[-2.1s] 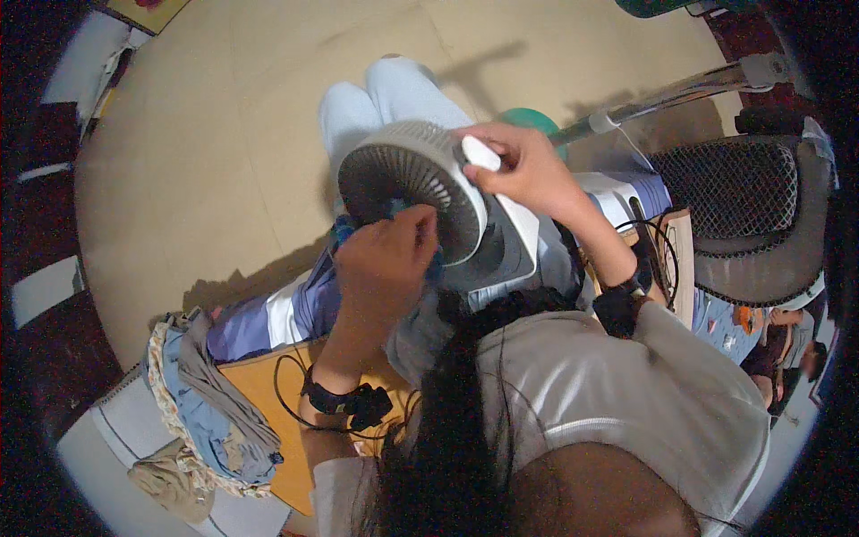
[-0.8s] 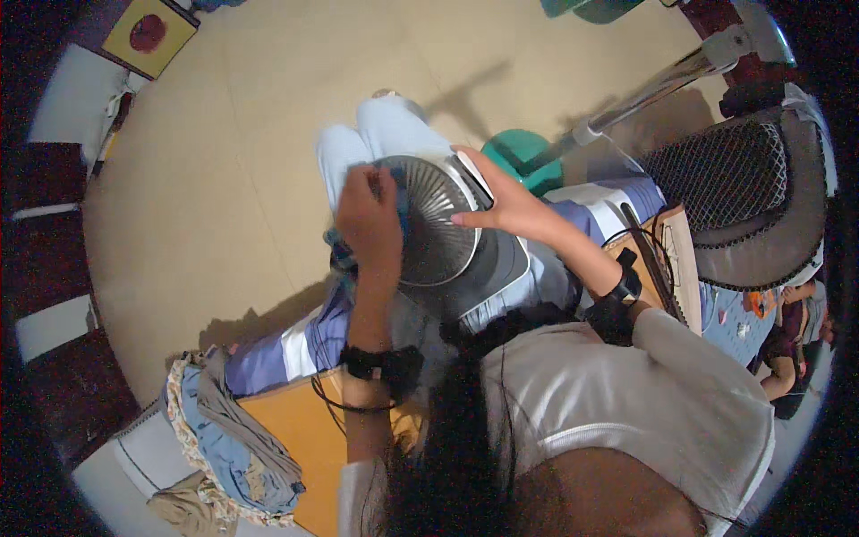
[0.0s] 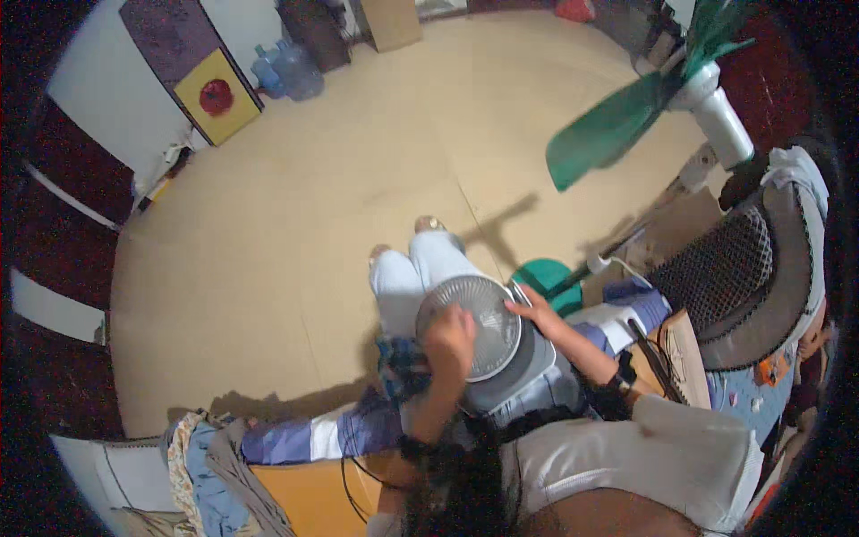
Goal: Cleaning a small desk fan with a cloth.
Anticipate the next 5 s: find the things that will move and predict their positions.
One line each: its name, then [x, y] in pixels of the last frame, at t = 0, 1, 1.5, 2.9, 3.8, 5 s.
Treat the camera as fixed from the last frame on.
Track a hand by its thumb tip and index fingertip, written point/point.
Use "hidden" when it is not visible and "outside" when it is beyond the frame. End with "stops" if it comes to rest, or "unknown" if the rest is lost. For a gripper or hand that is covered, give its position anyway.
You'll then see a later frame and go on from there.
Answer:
blue plaid cloth: [400, 365] [408, 373] [400, 372] [397, 364] [406, 368] [401, 344]
left hand: [467, 315]/[458, 314] [479, 335]/[471, 336] [459, 322]/[452, 325] [448, 307]/[441, 311] [481, 342]/[474, 345] [459, 270]/[452, 277]
right hand: [507, 300]/[504, 288] [485, 304]/[497, 272] [483, 304]/[496, 272] [487, 297]/[499, 270] [486, 299]/[498, 271] [494, 290]/[503, 267]

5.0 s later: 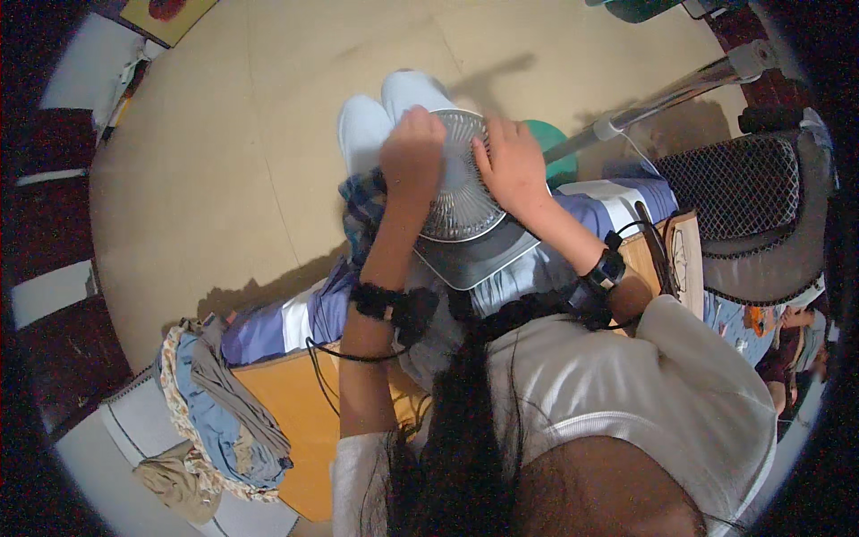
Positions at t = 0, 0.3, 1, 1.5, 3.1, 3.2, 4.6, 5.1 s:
small white and gray desk fan: [460, 195] [468, 203] [485, 208] [463, 200] [475, 213] [484, 217] [455, 205] [458, 195]
blue plaid cloth: [362, 211] [372, 220] [381, 216] [364, 191] [379, 193] [384, 199] [343, 201] [374, 228]
left hand: [434, 117]/[425, 125] [474, 173]/[461, 180] [482, 167]/[471, 174] [458, 102]/[445, 105] [492, 114]/[479, 115] [501, 131]/[490, 130] [410, 162]/[400, 166] [479, 212]/[469, 213]
right hand: [479, 142]/[490, 115] [482, 143]/[486, 118] [497, 138]/[495, 131] [490, 136]/[489, 132] [507, 128]/[499, 138] [510, 132]/[501, 138] [504, 140]/[497, 142] [508, 139]/[500, 142]

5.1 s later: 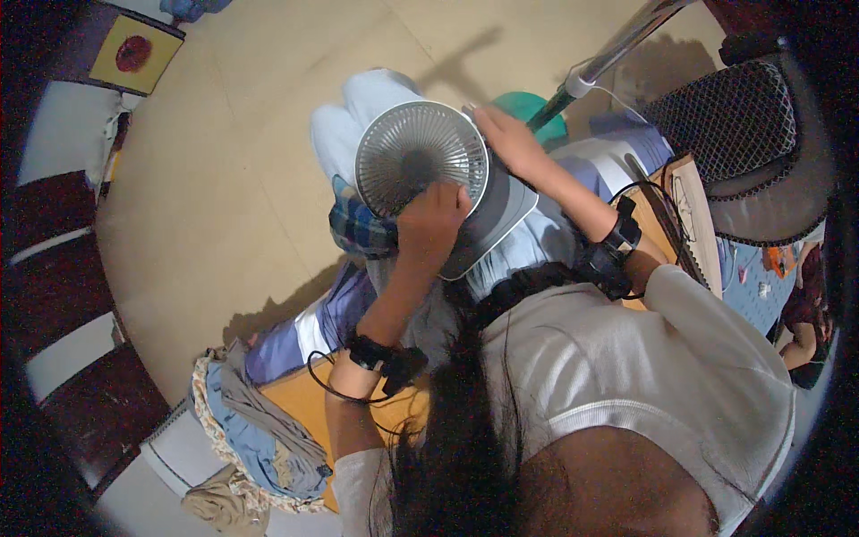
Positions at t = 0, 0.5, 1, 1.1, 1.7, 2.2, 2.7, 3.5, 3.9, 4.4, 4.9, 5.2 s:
small white and gray desk fan: [440, 177] [438, 187] [438, 187] [439, 185] [437, 182] [467, 197] [488, 215] [501, 209] [454, 183] [495, 213] [474, 194] [495, 208]
blue plaid cloth: [360, 224] [347, 186] [315, 193] [358, 202] [180, 181] [384, 141] [420, 166] [426, 165] [361, 144] [418, 151] [390, 139] [411, 146]
left hand: [461, 191]/[450, 194] [435, 101]/[422, 105] [362, 133]/[353, 138] [350, 150]/[345, 154] [59, 191]/[75, 158] [450, 144]/[415, 130] [470, 211]/[460, 188] [479, 209]/[470, 186] [439, 118]/[424, 107] [483, 195]/[471, 173] [464, 146]/[452, 127] [488, 177]/[482, 152]
right hand: [479, 113]/[475, 118] [476, 112]/[472, 121] [475, 111]/[472, 120] [476, 111]/[477, 122] [473, 112]/[476, 123] [471, 130]/[463, 124] [474, 127]/[471, 126] [473, 135]/[468, 124] [473, 113]/[473, 122] [478, 134]/[474, 130] stops

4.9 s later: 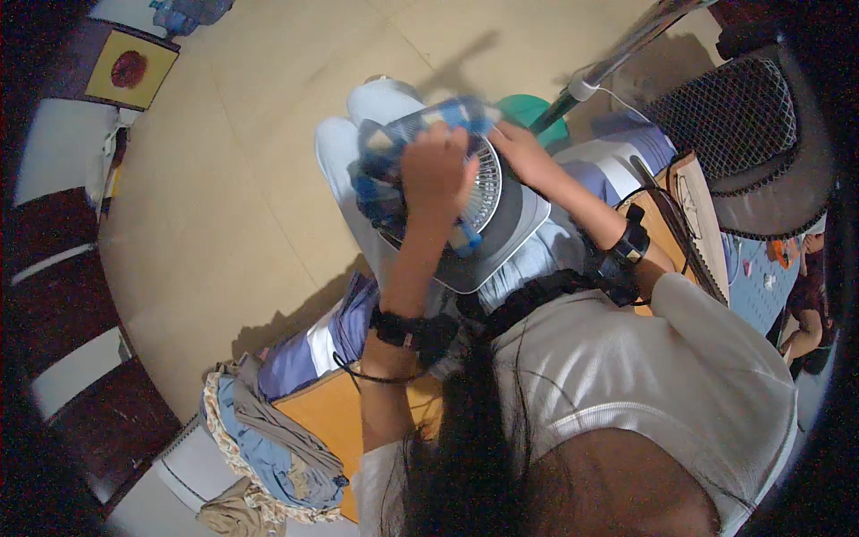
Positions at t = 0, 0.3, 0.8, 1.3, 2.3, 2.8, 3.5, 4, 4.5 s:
small white and gray desk fan: [481, 204] [503, 218] [482, 202] [455, 196] [453, 199] [453, 196] [443, 199] [460, 202] [474, 211]
blue plaid cloth: [396, 154] [417, 161] [396, 157] [355, 158] [356, 182] [371, 152] [340, 169] [388, 188] [396, 161]
left hand: [470, 158]/[458, 139] [496, 188]/[489, 163] [470, 182]/[457, 159] [431, 144]/[417, 129] [435, 176]/[416, 167] [452, 137]/[435, 123] [424, 133]/[405, 122] [441, 215]/[420, 194] [463, 179]/[457, 146]
right hand: [482, 143]/[483, 142] [481, 149]/[478, 145] [481, 133]/[476, 134] [478, 131]/[476, 128] [481, 125]/[484, 136] [479, 130]/[480, 135] [476, 126]/[479, 137] [477, 126]/[481, 140] [474, 132]/[477, 135]

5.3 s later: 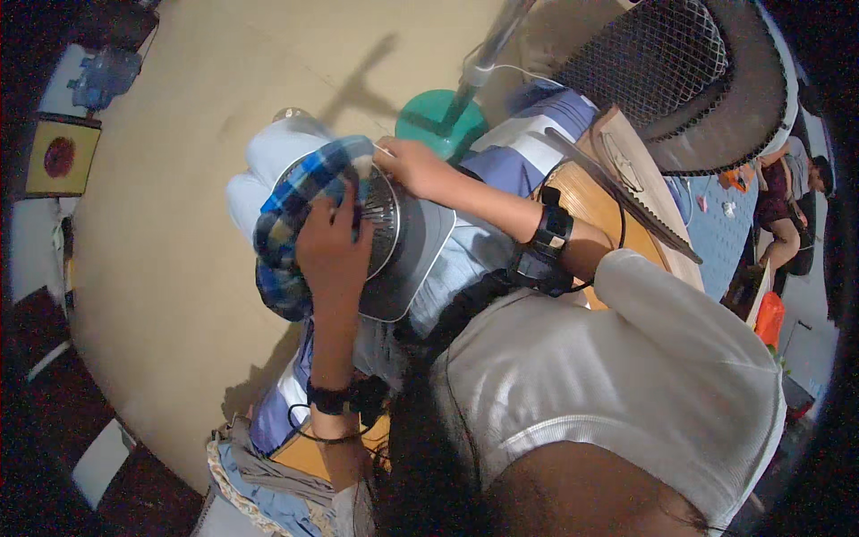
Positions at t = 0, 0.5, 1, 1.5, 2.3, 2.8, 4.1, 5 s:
small white and gray desk fan: [384, 235] [417, 238] [364, 230] [310, 190] [314, 192] [359, 227] [320, 214] [353, 222]
blue plaid cloth: [293, 215] [310, 222] [286, 240] [335, 233] [339, 248] [272, 238] [315, 289] [268, 177]
left hand: [365, 222]/[348, 189] [391, 213]/[372, 178] [352, 249]/[329, 219] [415, 220]/[394, 195] [426, 233]/[409, 203] [317, 245]/[296, 220] [285, 247]/[275, 218] [288, 227]/[284, 195]
right hand: [369, 157]/[377, 160] [375, 156]/[379, 154] [369, 151]/[381, 157] [372, 152]/[385, 156] [375, 154]/[378, 148] [368, 144]/[382, 156] [386, 201]/[324, 130] [404, 253]/[360, 154]

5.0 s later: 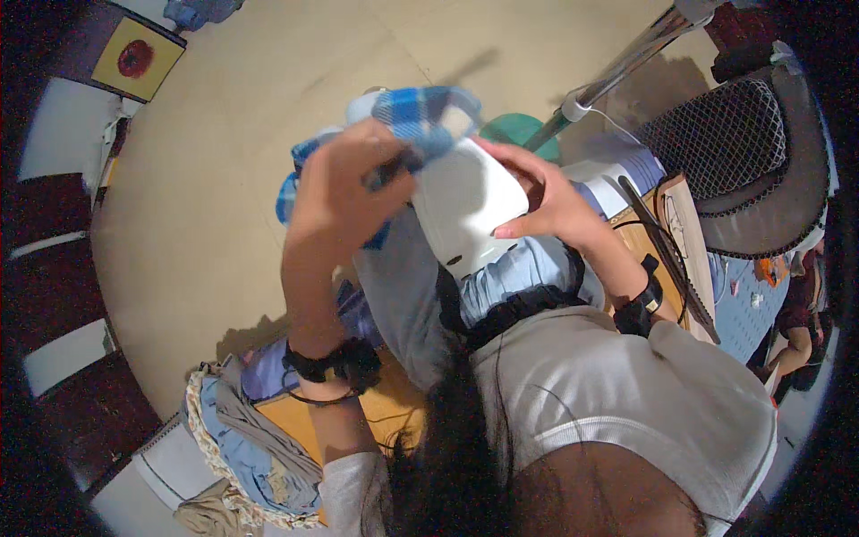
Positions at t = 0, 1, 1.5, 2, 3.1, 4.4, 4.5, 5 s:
small white and gray desk fan: [456, 195] [443, 175] [416, 201] [380, 226] [403, 209] [402, 221] [388, 177] [387, 172]
blue plaid cloth: [396, 128] [383, 157] [356, 185] [316, 217] [341, 228] [342, 210] [349, 226] [355, 220]
left hand: [399, 177]/[405, 148] [381, 139]/[382, 132] [345, 240]/[338, 219] [320, 260]/[313, 248] [373, 272]/[363, 245] [360, 253]/[353, 231] [381, 266]/[376, 237] [386, 261]/[380, 227]
right hand: [496, 235]/[478, 140] [487, 235]/[483, 173] [449, 243]/[434, 191] [410, 267]/[405, 223] [421, 273]/[412, 234] [427, 276]/[416, 233] [428, 273]/[418, 232] [425, 267]/[425, 234]

